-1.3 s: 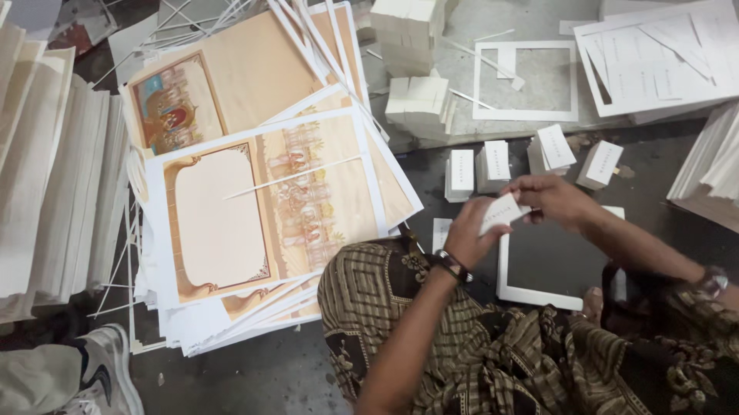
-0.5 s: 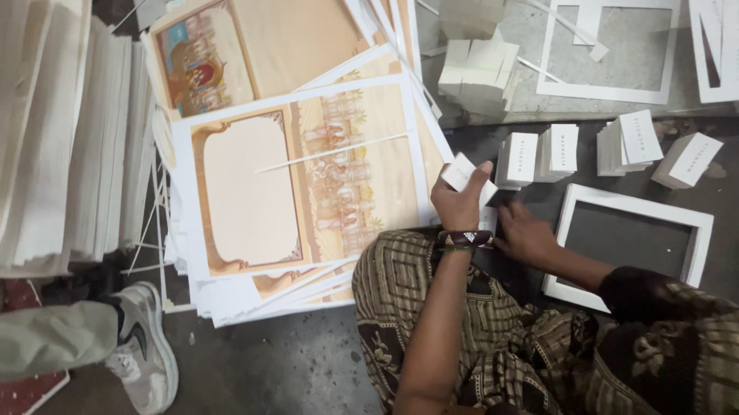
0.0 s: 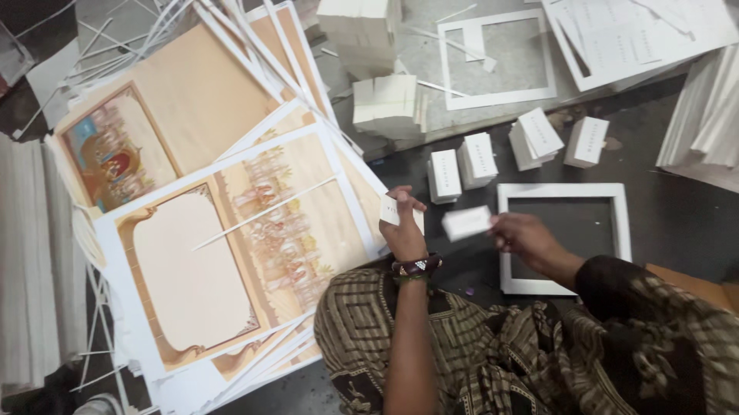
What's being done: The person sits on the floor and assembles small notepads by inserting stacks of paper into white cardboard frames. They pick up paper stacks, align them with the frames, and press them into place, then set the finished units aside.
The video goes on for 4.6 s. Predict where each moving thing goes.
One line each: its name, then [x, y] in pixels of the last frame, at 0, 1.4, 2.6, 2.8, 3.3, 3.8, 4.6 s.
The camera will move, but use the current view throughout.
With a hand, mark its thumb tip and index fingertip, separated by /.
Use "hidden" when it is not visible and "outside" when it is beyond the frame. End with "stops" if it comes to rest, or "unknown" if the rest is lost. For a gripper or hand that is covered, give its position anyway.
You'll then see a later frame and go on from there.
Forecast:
stack of white printed cards: [398, 213] [423, 208] [486, 228] [485, 237] [508, 235] [567, 143] hidden
left hand: [404, 188]/[408, 185] [440, 203]/[436, 192] [498, 221]/[498, 208] [492, 224]/[493, 208] [519, 245]/[513, 211] [523, 254]/[510, 221] [494, 232]/[492, 216]
right hand: [494, 217]/[491, 227] [565, 208]/[568, 206] [507, 264]/[509, 195] [493, 266]/[473, 204] [521, 260]/[505, 201] [569, 172]/[569, 107] [609, 289]/[614, 262]

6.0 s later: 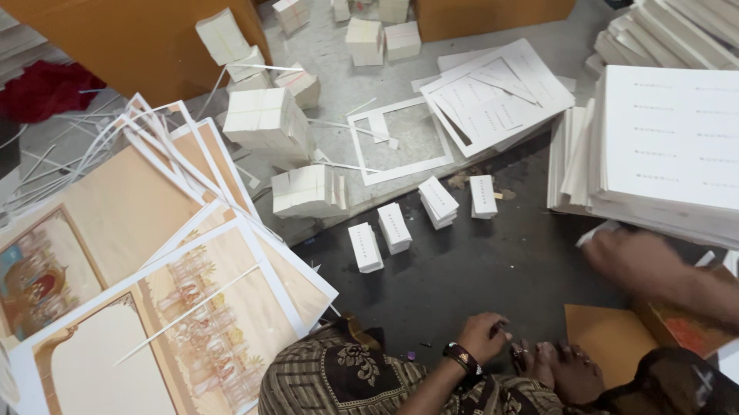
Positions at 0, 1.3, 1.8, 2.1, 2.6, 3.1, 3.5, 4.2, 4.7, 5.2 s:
stack of white printed cards: [483, 196] [483, 196] [483, 196] [480, 199] [479, 201] [481, 203] [484, 211] [432, 192] [428, 193] [443, 213]
left hand: [506, 335]/[505, 322] [502, 344]/[501, 332] [511, 350]/[510, 337] [514, 347]/[510, 333] [517, 347]/[513, 336] [522, 339]/[519, 328] [484, 288]/[482, 281] [428, 175]/[434, 183] [426, 175]/[435, 180] [433, 206]/[441, 203]
right hand: [607, 266]/[595, 249] [474, 206]/[493, 176] [472, 210]/[491, 167] [468, 203]/[499, 169] [472, 203]/[483, 210] [481, 203]/[490, 213] [491, 201]/[485, 201] [421, 203]/[437, 204] [416, 200]/[417, 204] [431, 230]/[428, 200]

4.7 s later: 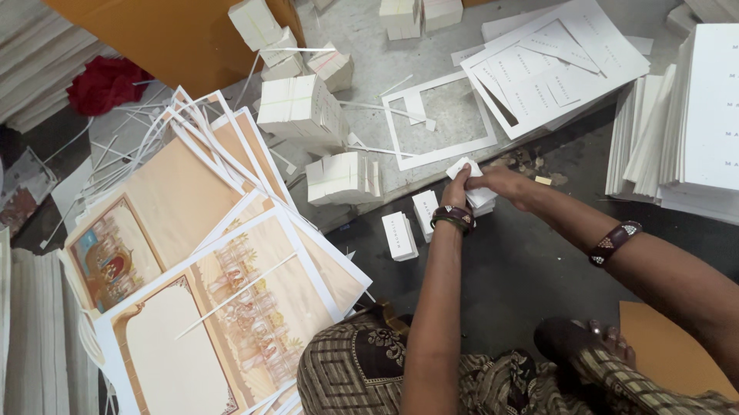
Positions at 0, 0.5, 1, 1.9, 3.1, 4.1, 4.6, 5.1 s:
stack of white printed cards: [469, 178] [482, 197] [501, 265] [508, 273] [517, 274] [509, 271] [508, 275] [500, 254]
left hand: [468, 154]/[479, 158] [475, 187]/[485, 183] [477, 253]/[463, 233] [489, 259]/[476, 236] [502, 256]/[498, 244] [493, 254]/[478, 232] [484, 256]/[482, 239] [447, 266]/[434, 247]
right hand: [457, 181]/[458, 185] [473, 213]/[471, 180] [514, 297]/[492, 237] [519, 267]/[520, 229] [475, 192]/[481, 173] [519, 269]/[520, 224] [505, 299]/[497, 238] [512, 288]/[494, 223]

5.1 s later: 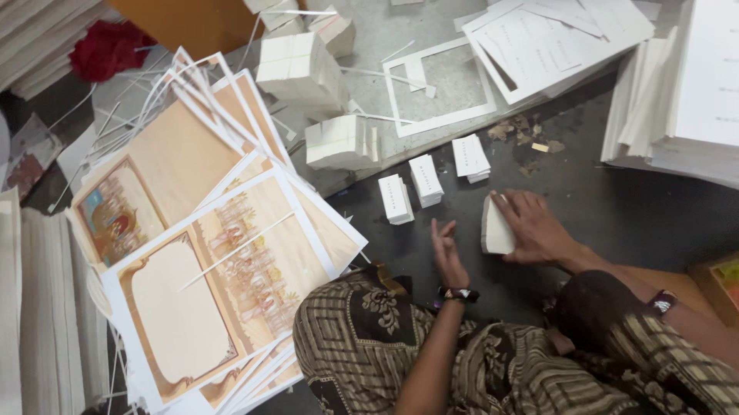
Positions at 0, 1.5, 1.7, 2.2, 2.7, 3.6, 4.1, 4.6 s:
stack of white printed cards: [498, 225] [516, 268] [515, 264] [511, 240] [549, 257] [364, 158] [328, 119] [330, 130]
left hand: [445, 237]/[433, 219] [498, 293]/[511, 267] [506, 281]/[518, 247] [494, 253]/[518, 226] [538, 280]/[556, 238] [403, 167]/[325, 154] [364, 118]/[294, 115] [384, 188]/[368, 183]
right hand: [508, 259]/[493, 194] [601, 279]/[598, 269] [537, 277]/[535, 269] [549, 213]/[549, 204] [586, 179]/[585, 200] [579, 210]/[568, 202] [615, 234]/[608, 230] [542, 177]/[534, 173]

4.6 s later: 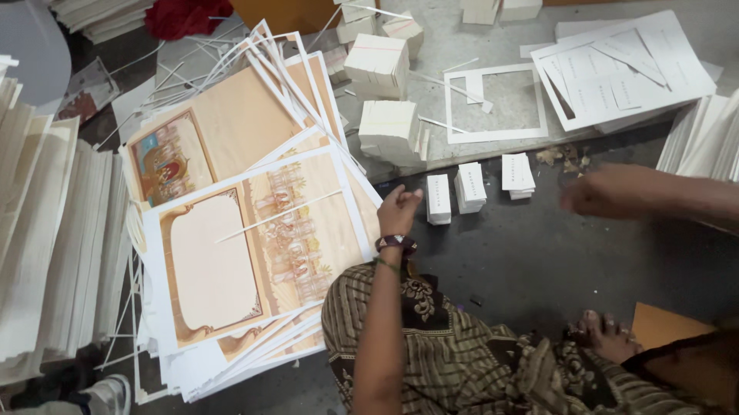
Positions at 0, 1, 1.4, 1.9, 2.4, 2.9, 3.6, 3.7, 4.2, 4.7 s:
stack of white printed cards: [517, 175] [520, 168] [521, 170] [509, 160] [478, 196] [503, 197] [477, 182] [478, 182] [484, 186] [491, 183]
left hand: [420, 192]/[403, 186] [431, 187]/[415, 180] [436, 188]/[421, 178] [458, 188]/[446, 175] [468, 189]/[471, 188] [495, 213]/[483, 206] [482, 186]/[472, 183] [482, 185]/[461, 184] [487, 188]/[467, 193] [495, 188]/[476, 185]
right hand: [580, 211]/[571, 207] [509, 182]/[542, 161] [509, 188]/[543, 164] [499, 181]/[519, 176] [489, 219]/[483, 182] [514, 192]/[507, 192] [480, 181]/[478, 184] [483, 182]/[477, 182] [491, 184]/[478, 189] [497, 179]/[483, 182]

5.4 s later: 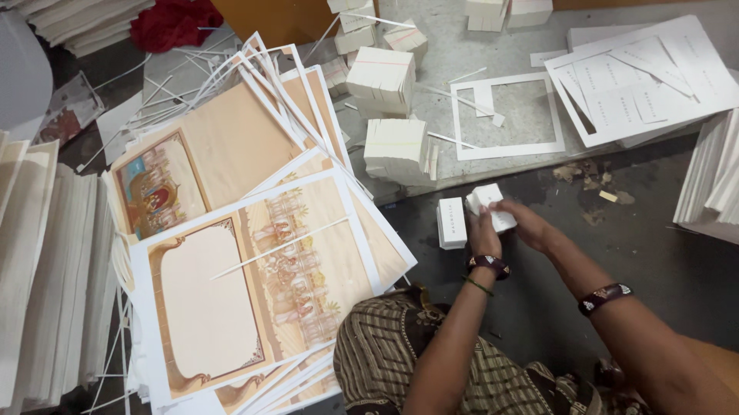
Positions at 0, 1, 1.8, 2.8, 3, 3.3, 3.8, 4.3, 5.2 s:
stack of white printed cards: [484, 212] [552, 253] [533, 276] [542, 261] [542, 273] [539, 269] [536, 272] [538, 256] [548, 252]
thin stack of white cards: hidden [475, 214] [475, 214] [472, 213] [499, 207] [522, 242] hidden hidden hidden
left hand: [481, 204]/[487, 199] [484, 220]/[484, 203] [527, 256]/[514, 236] [521, 259]/[520, 242] [521, 257]/[520, 242] [515, 252]/[493, 226] [509, 255]/[512, 234] [512, 248]/[502, 225] [517, 245]/[513, 227]
right hand: [490, 198]/[480, 202] [538, 282]/[547, 217] [516, 297]/[511, 239] [464, 224]/[482, 202] [494, 218]/[499, 201] [529, 246]/[514, 224] [515, 301]/[517, 238] [515, 286]/[517, 226] [495, 228]/[507, 203]

